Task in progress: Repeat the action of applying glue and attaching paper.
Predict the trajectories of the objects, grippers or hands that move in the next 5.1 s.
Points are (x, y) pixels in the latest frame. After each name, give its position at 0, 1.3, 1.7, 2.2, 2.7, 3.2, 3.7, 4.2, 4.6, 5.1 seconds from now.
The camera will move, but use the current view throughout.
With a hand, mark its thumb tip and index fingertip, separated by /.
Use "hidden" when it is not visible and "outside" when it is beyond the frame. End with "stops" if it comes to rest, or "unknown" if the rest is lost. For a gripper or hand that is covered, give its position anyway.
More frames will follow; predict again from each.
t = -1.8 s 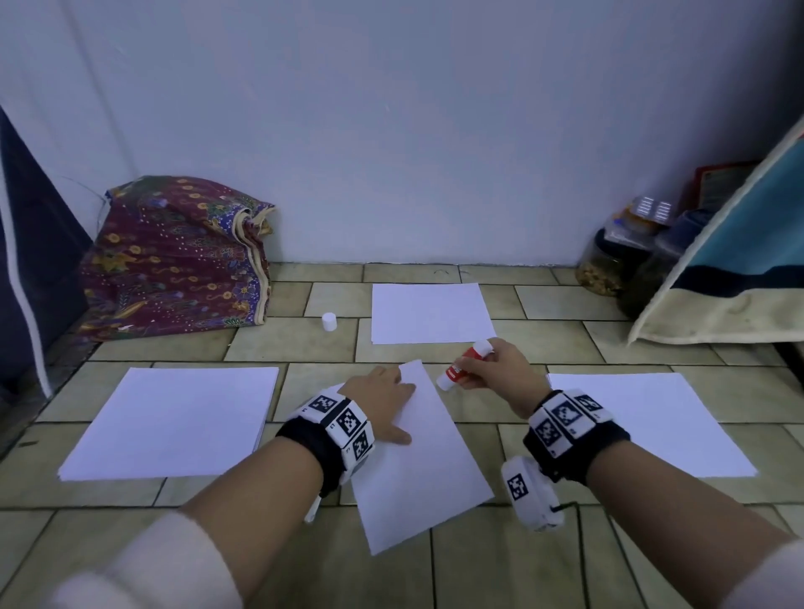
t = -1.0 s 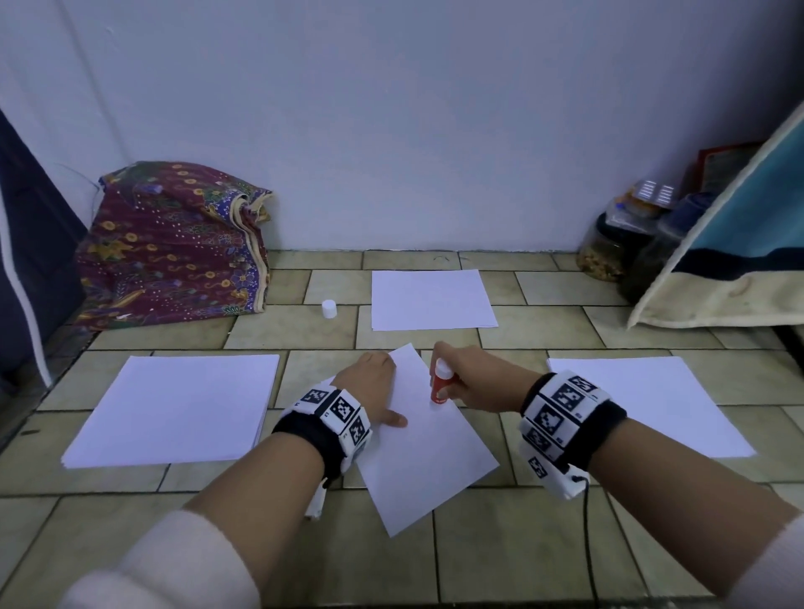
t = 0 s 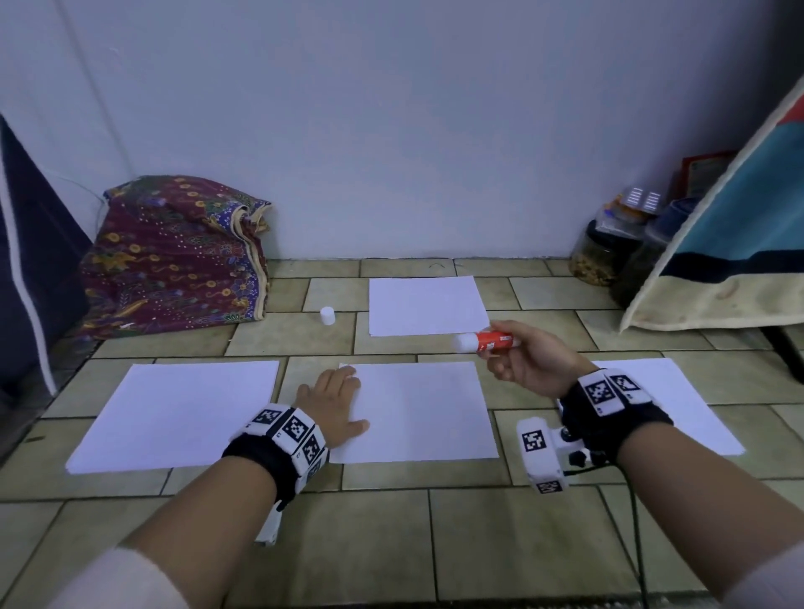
red and white glue stick: (486, 342) (345, 327) (339, 323) stops
white paper sheet: (660, 404) (660, 404) (660, 404) (660, 404) (636, 401) (626, 387) (452, 398) (441, 405) stops
left hand: (378, 421)/(357, 380) (378, 437)/(349, 370) (375, 441)/(347, 373) (372, 460)/(342, 370) (372, 449)/(355, 374) (382, 447)/(357, 374) (383, 458)/(357, 375) (380, 456)/(356, 377) stops
right hand: (488, 324)/(479, 339) (348, 341)/(345, 328) (343, 337)/(352, 311) (495, 399)/(507, 343) (563, 427)/(576, 361) (545, 331)/(555, 325) (370, 393)/(393, 374) stops

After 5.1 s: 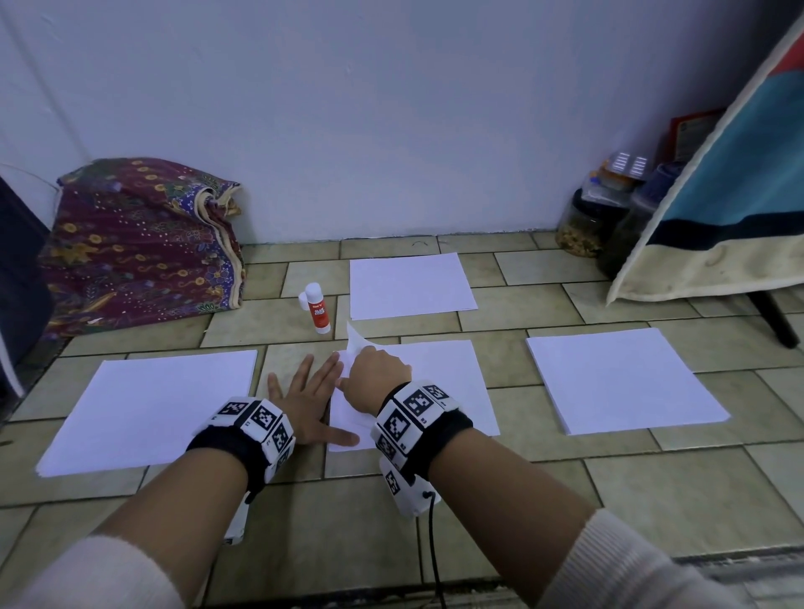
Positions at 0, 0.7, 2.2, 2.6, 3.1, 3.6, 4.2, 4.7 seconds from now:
left hand: (360, 444)/(338, 363) (357, 441)/(336, 363) (358, 441)/(337, 363) (365, 444)/(331, 361) (358, 442)/(324, 357) (342, 436)/(325, 359) (369, 430)/(326, 358) (354, 438)/(340, 355)
right hand: (347, 376)/(370, 358) (345, 379)/(371, 361) (343, 378)/(372, 364) (339, 384)/(375, 346) (345, 392)/(367, 381) (338, 384)/(367, 383) (364, 400)/(369, 371) (367, 397)/(365, 360)

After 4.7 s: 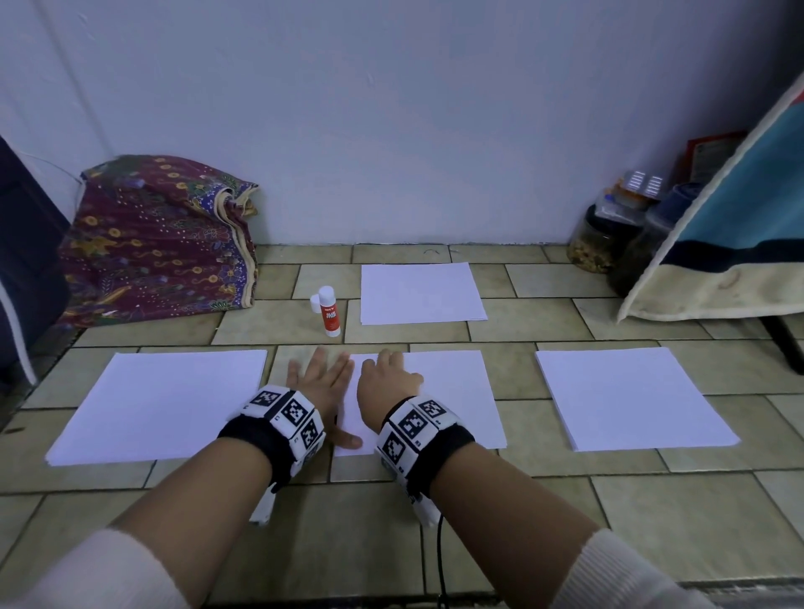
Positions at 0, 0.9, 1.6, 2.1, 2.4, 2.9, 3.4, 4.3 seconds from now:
white paper sheet: (422, 399) (421, 401) (436, 426) (439, 427) (437, 427) (439, 403) (435, 403) (423, 414)
left hand: (360, 443)/(348, 359) (377, 433)/(351, 364) (394, 419)/(376, 361) (389, 419)/(369, 361) (391, 415)/(370, 363) (390, 437)/(374, 358) (388, 439)/(369, 360) (397, 401)/(373, 359)
right hand: (374, 403)/(373, 365) (457, 404)/(483, 356) (387, 410)/(386, 364) (417, 372)/(431, 351) (426, 384)/(445, 348) (384, 409)/(375, 359) (374, 421)/(390, 356) (466, 398)/(479, 367)

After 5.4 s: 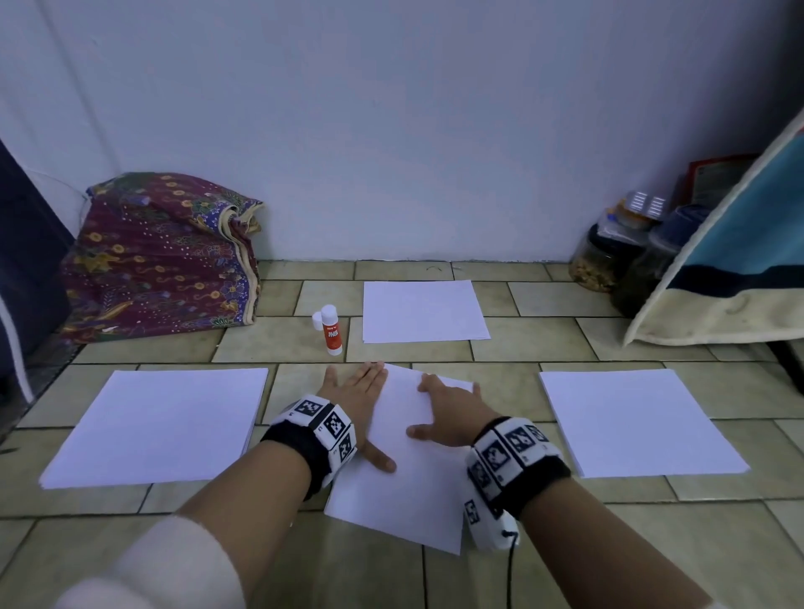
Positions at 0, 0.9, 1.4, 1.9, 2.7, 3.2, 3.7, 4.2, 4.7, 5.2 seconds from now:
white paper sheet: (410, 452) (416, 421) (421, 419) (422, 414) (447, 296) (422, 307) stops
left hand: (393, 468)/(382, 365) (376, 444)/(361, 372) (370, 467)/(364, 374) (373, 462)/(360, 375) (361, 478)/(348, 372) (360, 474)/(348, 374) (358, 475)/(348, 374) (359, 473)/(346, 373) (361, 466)/(344, 375) (261, 434)/(218, 368)
right hand: (405, 426)/(421, 380) (399, 429)/(388, 377) (468, 433)/(477, 354) (471, 399)/(486, 340) (507, 318)/(496, 295) (477, 302)/(461, 296) (465, 315)/(466, 311) (433, 381)/(473, 335) (474, 470)/(512, 373) (472, 467)/(512, 373)

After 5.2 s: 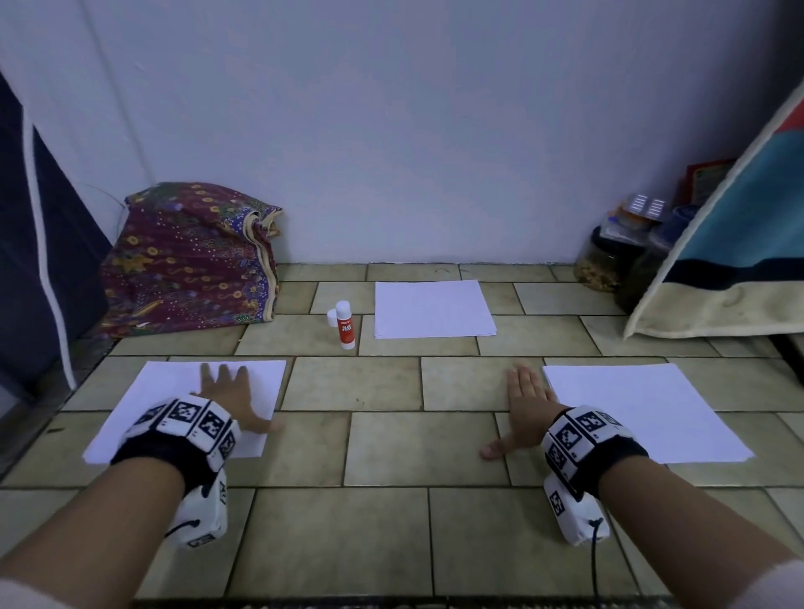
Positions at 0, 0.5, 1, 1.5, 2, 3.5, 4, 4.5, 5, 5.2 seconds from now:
red and white glue stick: (345, 325) (345, 325) (345, 325) (345, 325) (345, 325) (441, 336) (442, 339) (417, 342) (443, 376) (460, 392)
white paper sheet: (192, 407) (192, 406) (190, 393) (361, 420) (380, 422) (383, 420) (387, 428) stops
left hand: (279, 420)/(240, 360) (266, 426)/(226, 375) (214, 391)/(225, 381) (420, 442)/(408, 412) (392, 453)/(412, 399) (398, 448)/(388, 390) (410, 424)/(390, 382) (408, 427)/(396, 362) stops
right hand: (477, 453)/(516, 366) (478, 453)/(516, 366) (479, 452)/(514, 366) (478, 453)/(514, 365) (472, 427)/(513, 378) (428, 353)/(432, 325) (434, 343)/(440, 329) (422, 341)/(412, 331) (443, 374)/(437, 368) (465, 392)/(456, 387)

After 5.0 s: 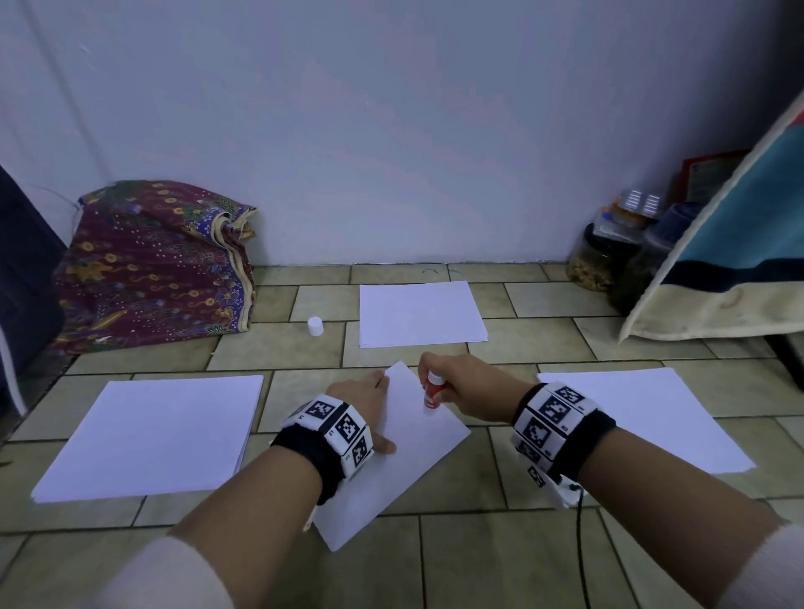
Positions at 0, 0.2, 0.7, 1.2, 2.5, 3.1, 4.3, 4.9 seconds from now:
red and white glue stick: (433, 390) (453, 408) (480, 374) (429, 358) (484, 421) (469, 363) (512, 413) (452, 359)
white paper sheet: (376, 450) (376, 449) (386, 457) (395, 465) (395, 458) (406, 459) (399, 464) (410, 458)
left hand: (397, 444)/(384, 369) (397, 443)/(381, 374) (405, 444)/(427, 402) (417, 468)/(394, 381) (408, 442)/(386, 392) (412, 431)/(421, 398) (413, 451)/(398, 396) (400, 438)/(390, 390)
right hand: (434, 389)/(426, 383) (457, 408)/(448, 404) (480, 357)/(481, 367) (427, 355)/(432, 342) (472, 417)/(485, 414) (468, 360)/(476, 351) (507, 409)/(510, 400) (449, 356)/(456, 348)

